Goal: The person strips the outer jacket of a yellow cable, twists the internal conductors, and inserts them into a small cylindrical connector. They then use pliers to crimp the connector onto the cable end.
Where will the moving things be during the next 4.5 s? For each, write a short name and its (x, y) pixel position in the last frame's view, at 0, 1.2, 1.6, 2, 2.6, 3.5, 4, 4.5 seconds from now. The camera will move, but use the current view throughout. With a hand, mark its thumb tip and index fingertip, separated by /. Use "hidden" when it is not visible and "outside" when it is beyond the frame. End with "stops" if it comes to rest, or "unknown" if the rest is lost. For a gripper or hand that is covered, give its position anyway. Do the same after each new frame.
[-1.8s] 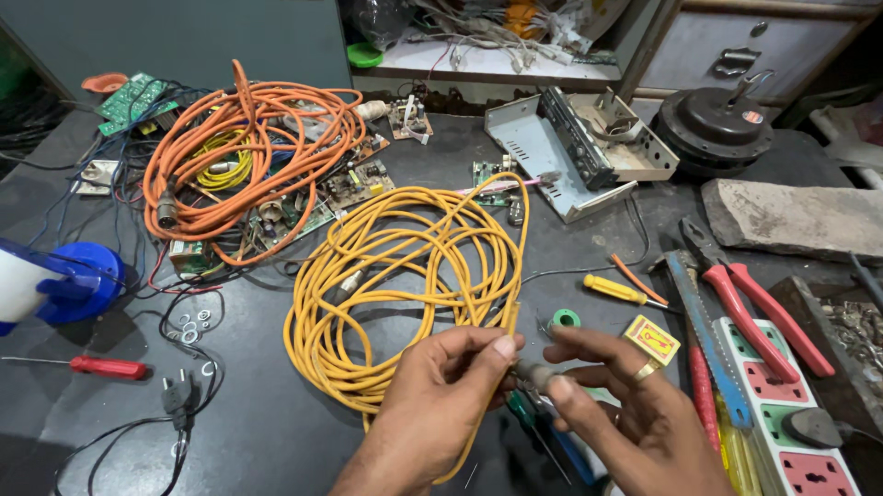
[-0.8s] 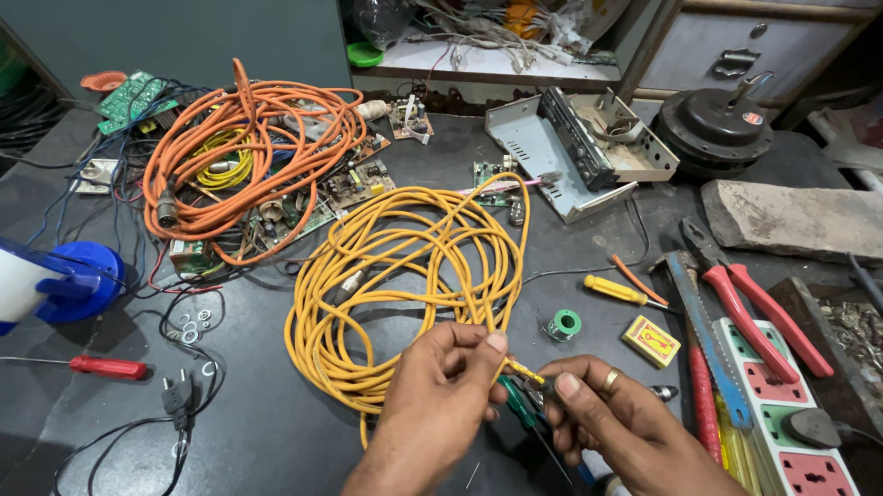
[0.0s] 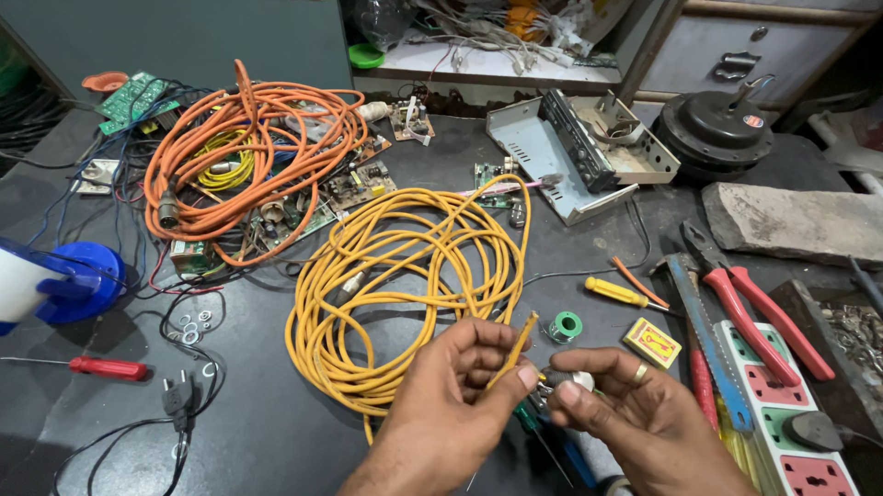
grey and silver cylindrical connector: (570, 382) (561, 379) (574, 371) (571, 381) (567, 375) (559, 367) (553, 365) (563, 378)
left hand: (529, 374)/(516, 348) (539, 381)/(530, 355) (540, 375)/(544, 354) (536, 377)/(540, 342) (537, 372)/(536, 331) (536, 370)/(540, 336) (520, 359)/(531, 316) (541, 377)/(553, 364)
right hand: (575, 395)/(559, 369) (592, 390)/(578, 390) (595, 357)/(574, 399) (592, 362)/(567, 425) (588, 366)/(571, 408) (581, 380)/(555, 373) (595, 388)/(589, 351) (592, 388)/(599, 380)

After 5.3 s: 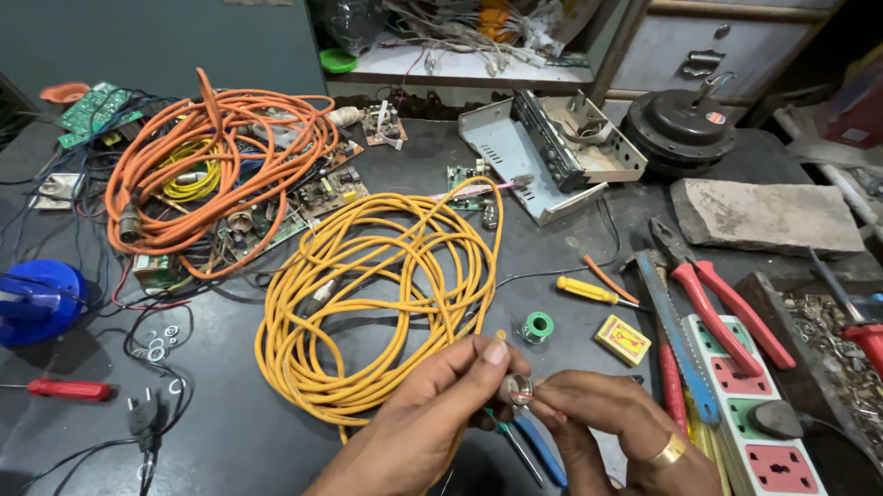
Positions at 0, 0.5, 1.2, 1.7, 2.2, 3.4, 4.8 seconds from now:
grey and silver cylindrical connector: (516, 390) (518, 396) (536, 410) hidden hidden (550, 381) (543, 381)
left hand: (495, 352)/(530, 375) (487, 347)/(532, 359) (498, 359)/(496, 378) (497, 368)/(477, 372) (480, 336)/(470, 347) (511, 387)/(509, 391) (510, 381)/(504, 365)
right hand: (546, 406)/(561, 391) (531, 399)/(542, 371) (535, 425)/(529, 400) (505, 426)/(502, 412) (485, 448)/(493, 450) (572, 369)/(541, 368) (558, 385)/(539, 380)

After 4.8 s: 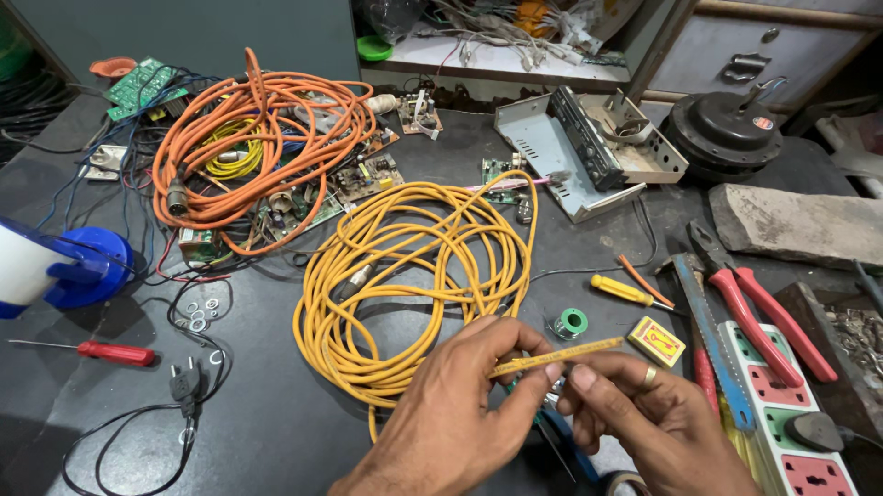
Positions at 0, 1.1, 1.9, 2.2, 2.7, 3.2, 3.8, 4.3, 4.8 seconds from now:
grey and silver cylindrical connector: (571, 378) (571, 372) (565, 359) (556, 350) (557, 363) (587, 357) (573, 388) (606, 401) (615, 413)
left hand: (549, 373)/(541, 357) (540, 370)/(534, 346) (546, 363)/(552, 359) (537, 350)/(545, 364) (537, 357)/(546, 378) (536, 355)/(555, 354) (538, 351)/(534, 368) (546, 363)/(536, 382) (537, 349)/(493, 368)
right hand: (587, 382)/(566, 376) (598, 357)/(563, 397) (595, 373)/(590, 360) (631, 355)/(619, 350) (586, 383)/(581, 348) (617, 365)/(604, 346) (580, 387)/(559, 371) (564, 401)/(563, 374) (571, 403)/(573, 390)

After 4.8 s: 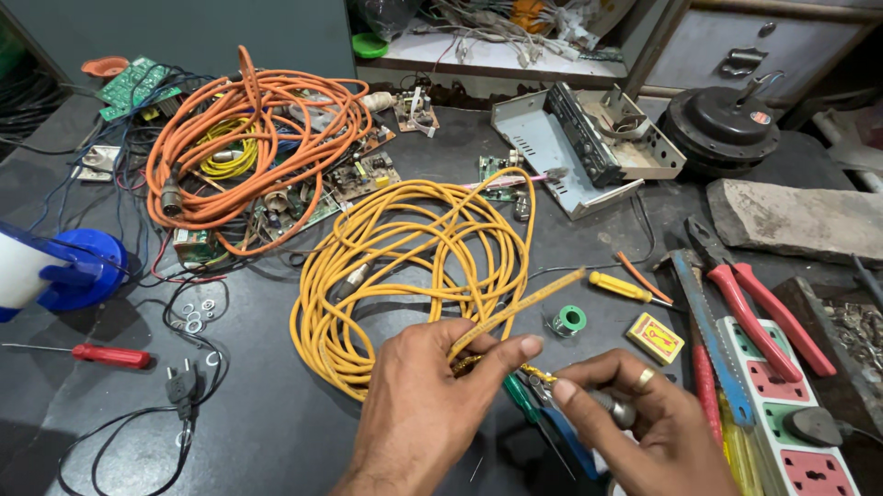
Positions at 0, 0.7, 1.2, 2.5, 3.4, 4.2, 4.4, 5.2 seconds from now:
left hand: (535, 347)/(491, 366) (512, 347)/(473, 354) (495, 326)/(468, 321) (509, 364)/(473, 363) (505, 351)/(474, 360) (425, 302)/(410, 311) (512, 362)/(510, 326) (525, 372)/(518, 374)
right hand: (570, 400)/(572, 387) (530, 411)/(524, 368) (577, 397)/(554, 332) (524, 413)/(515, 386) (541, 412)/(536, 405) (551, 399)/(540, 394) (549, 408)/(531, 386) (557, 394)/(550, 371)

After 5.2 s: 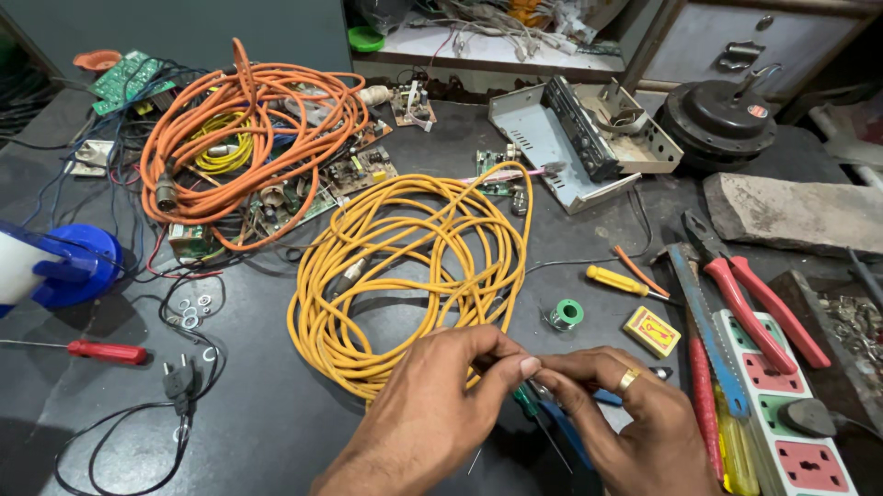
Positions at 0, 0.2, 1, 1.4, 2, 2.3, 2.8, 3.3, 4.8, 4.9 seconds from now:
black and silver cylindrical connector: (658, 372) (658, 372) (658, 372) (658, 372) (658, 372) (657, 365) (655, 358) (634, 333) (598, 337) (599, 338)
left hand: (523, 363)/(515, 366) (523, 360)/(515, 357) (532, 366)/(522, 370) (538, 371)/(525, 371) (510, 339)/(497, 336) (509, 340)/(490, 335) (506, 337)/(496, 328) (507, 337)/(495, 327) (529, 345)/(521, 337) (530, 345)/(521, 337)
right hand: (554, 385)/(547, 362) (561, 386)/(550, 369) (567, 383)/(564, 361) (571, 378)/(560, 369) (533, 414)/(539, 383) (620, 349)/(628, 338) (652, 380)/(653, 354) (644, 343)/(639, 315) (627, 341)/(596, 324) (627, 341)/(594, 325)

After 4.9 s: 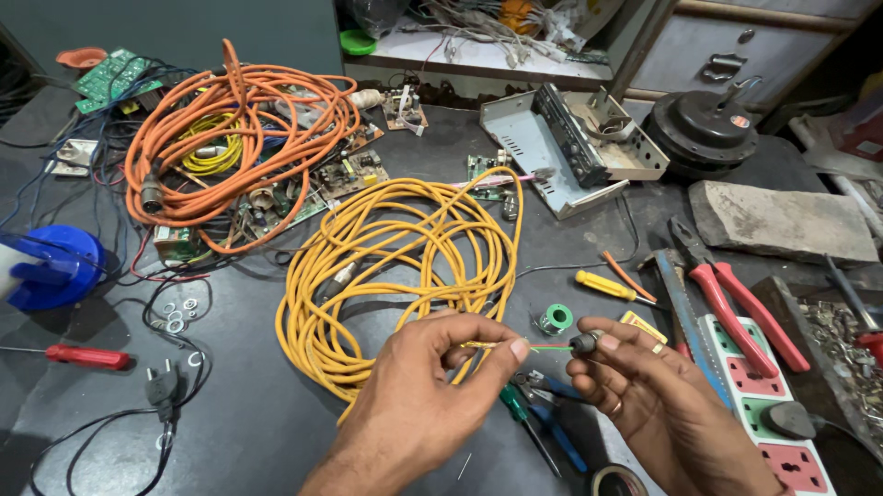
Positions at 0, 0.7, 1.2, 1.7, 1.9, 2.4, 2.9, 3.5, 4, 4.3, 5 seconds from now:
black and silver cylindrical connector: (586, 343) (581, 347) (579, 346) (578, 346) (573, 347) (559, 356) (559, 349) (560, 360) (558, 369) (550, 369) (550, 366)
left hand: (519, 351)/(511, 343) (516, 353)/(506, 347) (517, 351)/(507, 345) (510, 355)/(498, 348) (515, 351)/(504, 348) (528, 360)/(515, 351) (517, 357)/(525, 342) (521, 366)/(523, 354) (529, 383)/(531, 348) (533, 387)/(531, 358) (537, 387)/(533, 360)
right hand: (614, 346)/(582, 330) (609, 347)/(578, 332) (610, 347)/(578, 335) (609, 346)/(580, 332) (604, 354)/(580, 333) (590, 367)/(572, 345) (592, 366)/(574, 343) (590, 369)/(570, 352) (583, 355)/(574, 384) (588, 361)/(566, 368) (605, 355)/(593, 337)

